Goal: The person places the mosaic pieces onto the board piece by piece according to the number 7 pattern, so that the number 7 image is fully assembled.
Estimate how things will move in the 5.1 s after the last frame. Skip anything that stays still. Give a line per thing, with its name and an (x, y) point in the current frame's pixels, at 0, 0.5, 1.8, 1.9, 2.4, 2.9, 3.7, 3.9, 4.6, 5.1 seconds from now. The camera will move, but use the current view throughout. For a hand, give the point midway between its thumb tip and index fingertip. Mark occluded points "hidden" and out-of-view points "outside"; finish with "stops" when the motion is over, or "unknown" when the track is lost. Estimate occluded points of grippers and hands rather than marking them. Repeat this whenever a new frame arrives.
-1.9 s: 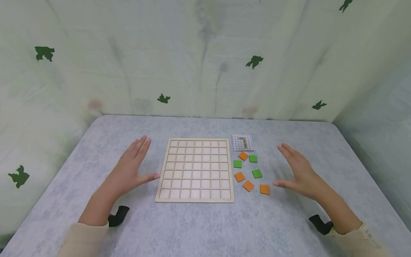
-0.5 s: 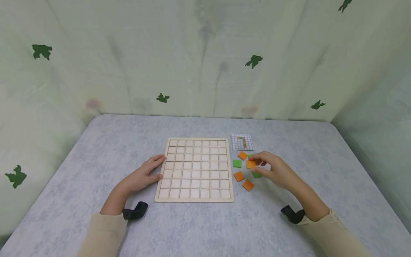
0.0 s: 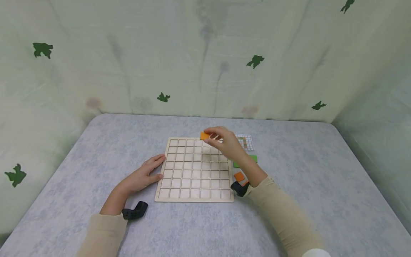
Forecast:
orange square tile: (205, 136) (190, 146) (189, 149) stops
green square tile: (254, 158) (254, 158) (254, 158) (254, 158) (254, 158) (254, 158) (236, 144) (223, 138) (199, 148) (198, 149)
right hand: (198, 136) (184, 145) (182, 149) (182, 149) (205, 137) (241, 154) (229, 144) (215, 139) (191, 147) (190, 146)

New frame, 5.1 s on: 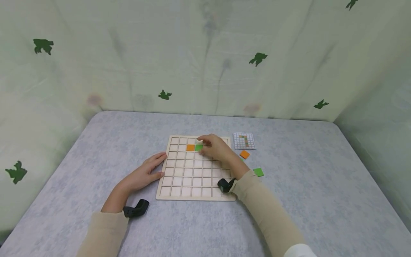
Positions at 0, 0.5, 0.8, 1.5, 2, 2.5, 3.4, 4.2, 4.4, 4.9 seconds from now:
orange square tile: (245, 154) (245, 154) (245, 154) (245, 153) (221, 139) (209, 147) stops
green square tile: (239, 162) (239, 162) (239, 162) (239, 162) (239, 162) (239, 162) (239, 162) (239, 163) (237, 159) (215, 144)
right hand: (192, 144) (221, 137) (235, 149) (236, 152) (215, 140) (201, 145) (209, 142) (232, 163) (230, 160) (208, 144)

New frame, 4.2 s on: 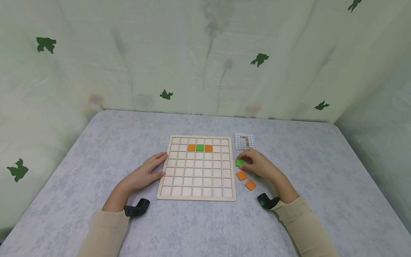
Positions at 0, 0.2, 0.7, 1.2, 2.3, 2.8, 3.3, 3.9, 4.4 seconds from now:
green square tile: (240, 163) (238, 159) (216, 144) (210, 153) stops
orange square tile: (241, 176) (241, 176) (241, 176) (241, 176) (241, 176) (241, 174) (234, 164) (209, 160) (207, 164)
right hand: (232, 163) (230, 160) (209, 144) (202, 153) (229, 159) (233, 175) (226, 165) (202, 160) (200, 164)

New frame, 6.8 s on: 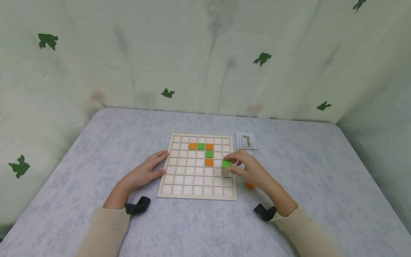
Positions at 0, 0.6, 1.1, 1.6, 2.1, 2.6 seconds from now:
green square tile: (227, 164) (209, 171) stops
right hand: (220, 164) (201, 171) (201, 171) (223, 167) (242, 184) (240, 181)

